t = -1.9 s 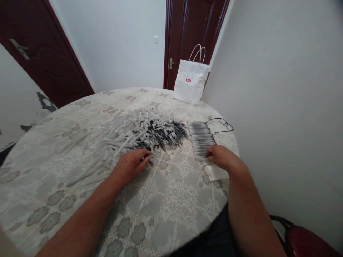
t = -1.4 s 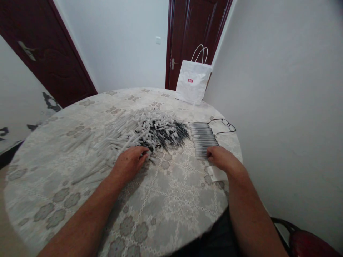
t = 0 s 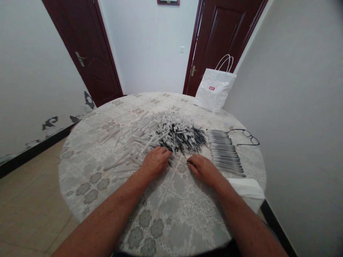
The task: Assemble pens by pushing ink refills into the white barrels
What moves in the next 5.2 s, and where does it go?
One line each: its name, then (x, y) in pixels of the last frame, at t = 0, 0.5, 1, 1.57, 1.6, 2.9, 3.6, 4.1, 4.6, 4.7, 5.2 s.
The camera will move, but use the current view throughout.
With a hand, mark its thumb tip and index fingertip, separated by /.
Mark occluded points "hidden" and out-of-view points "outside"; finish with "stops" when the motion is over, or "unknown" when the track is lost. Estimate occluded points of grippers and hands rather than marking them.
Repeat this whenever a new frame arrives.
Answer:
white pen barrel: hidden hidden hidden hidden hidden (164, 146) (161, 144) (170, 155) (175, 161) (175, 161) (158, 141)
black ink refill: hidden hidden hidden hidden hidden (186, 152) (191, 142) (178, 152) (180, 157) (180, 157) (195, 141)
left hand: (167, 159)/(172, 157) (169, 152)/(171, 149) (168, 155)/(171, 154) (170, 161)/(170, 161) (170, 161)/(171, 160) (167, 144)/(168, 149) (168, 144)/(170, 149) (174, 154)/(177, 160) (179, 163)/(183, 169) (179, 163)/(182, 169) (160, 139)/(161, 141)
right hand: (190, 165)/(188, 165) (195, 157)/(192, 153) (193, 156)/(191, 153) (188, 148)/(190, 147) (188, 148)/(190, 147) (184, 156)/(189, 158) (192, 147)/(193, 153) (182, 154)/(179, 156) (181, 155)/(180, 156) (182, 154)/(182, 156) (197, 141)/(197, 144)

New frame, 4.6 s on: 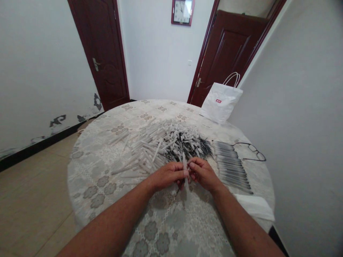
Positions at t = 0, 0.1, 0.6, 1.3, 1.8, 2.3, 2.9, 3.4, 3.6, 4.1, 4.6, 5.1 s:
white pen barrel: (185, 171) (185, 170) (168, 149) (163, 146) (160, 145) (162, 148) (181, 162) (169, 151) (165, 148) (166, 150) stops
black ink refill: (189, 166) (189, 166) (204, 152) (204, 153) (201, 158) (197, 160) (189, 171) hidden hidden hidden hidden hidden
left hand: (191, 173)/(193, 180) (191, 173)/(192, 180) (171, 147)/(171, 149) (167, 145)/(167, 147) (165, 144)/(165, 145) (169, 146)/(168, 148) (185, 161)/(184, 163) (173, 150)/(172, 153) (169, 147)/(168, 151) (170, 148)/(169, 152) stops
right hand: (190, 164)/(188, 165) (191, 164)/(190, 165) (206, 152)/(206, 154) (205, 154)/(205, 155) (202, 161)/(202, 159) (204, 162)/(201, 159) (189, 172)/(191, 171) (188, 164)/(186, 161) (185, 166)/(183, 161) (188, 165)/(186, 161) (189, 165)/(187, 163) (190, 165)/(189, 163)

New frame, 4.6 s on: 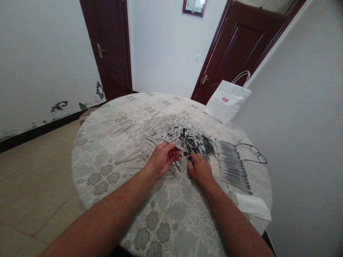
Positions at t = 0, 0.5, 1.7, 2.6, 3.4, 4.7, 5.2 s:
white pen barrel: (171, 144) (172, 145) (175, 147) (179, 150) (180, 151) stops
left hand: (177, 143)/(176, 147) (178, 144)/(176, 148) (182, 148)/(181, 149) (186, 152)/(184, 151) (188, 153)/(186, 153) stops
right hand: (191, 161)/(190, 159) (192, 161)/(191, 159) (193, 158)/(192, 155) (192, 159)/(192, 157) (193, 160)/(192, 159) (194, 161)/(193, 161) (194, 160)/(193, 166)

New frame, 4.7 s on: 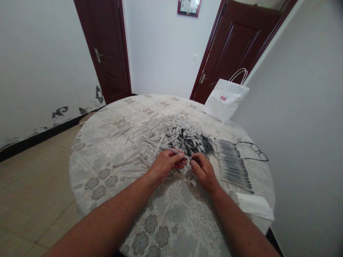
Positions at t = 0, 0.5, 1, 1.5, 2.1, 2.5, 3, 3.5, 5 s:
white pen barrel: (179, 153) (180, 153) (184, 156) (205, 140) (216, 148) (216, 151) (214, 152) (202, 151) (188, 153)
left hand: (185, 154)/(185, 155) (186, 155)/(185, 156) (187, 156)/(186, 157) (188, 163)/(189, 161) (186, 164)/(186, 165) (185, 164)/(188, 160) (192, 175)/(190, 173) (179, 148)/(176, 147) (174, 146)/(173, 146)
right hand: (192, 161)/(191, 162) (192, 161)/(191, 166) (193, 160)/(190, 163) (214, 150)/(211, 146) (223, 148)/(219, 147) (225, 148)/(222, 148) (223, 148)/(220, 148) (216, 151)/(213, 150) (199, 159)/(194, 156)

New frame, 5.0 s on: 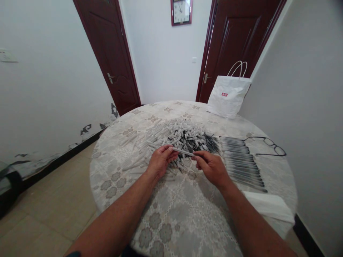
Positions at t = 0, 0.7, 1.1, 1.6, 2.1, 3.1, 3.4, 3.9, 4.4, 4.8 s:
white pen barrel: (184, 152) (189, 158) (210, 164) (238, 171) (238, 178) (242, 182) stops
left hand: (173, 148)/(173, 147) (184, 156)/(183, 154) (192, 165)/(192, 166) (193, 166)/(192, 168) (192, 165)/(192, 168) (166, 143)/(166, 145) (167, 144)/(168, 146) (167, 145)/(169, 147) stops
right hand: (196, 157)/(193, 155) (192, 162)/(189, 161) (217, 168)/(214, 169) (247, 172)/(242, 172) (244, 176)/(240, 171) (216, 169)/(215, 168) (190, 168)/(190, 167) (184, 162)/(185, 159) (179, 161)/(181, 160) (179, 160)/(181, 160)

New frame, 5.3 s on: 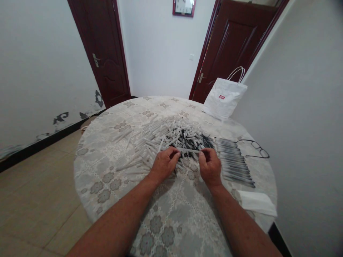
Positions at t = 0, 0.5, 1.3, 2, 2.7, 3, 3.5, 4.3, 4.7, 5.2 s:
white pen barrel: (186, 151) (178, 151) (173, 147) (174, 149) (175, 149) (175, 149) (175, 151) (174, 150) (172, 147) (183, 154)
black ink refill: hidden hidden hidden (187, 158) (188, 160) (189, 156) (190, 156) (193, 156) (194, 153) (189, 157)
left hand: (179, 154)/(181, 155) (183, 153)/(183, 153) (179, 150)/(179, 153) (180, 152)/(179, 154) (181, 153)/(180, 156) (181, 153)/(180, 155) (177, 147)/(176, 149) (176, 146)/(176, 150) (174, 145)/(173, 148) (187, 155)/(187, 155)
right hand: (201, 153)/(201, 151) (186, 162)/(186, 160) (188, 161)/(189, 161) (191, 167)/(187, 156) (193, 167)/(185, 160) (192, 162)/(186, 153) (190, 158)/(189, 156) (190, 158)/(187, 155) (202, 154)/(195, 148) (195, 155)/(187, 147)

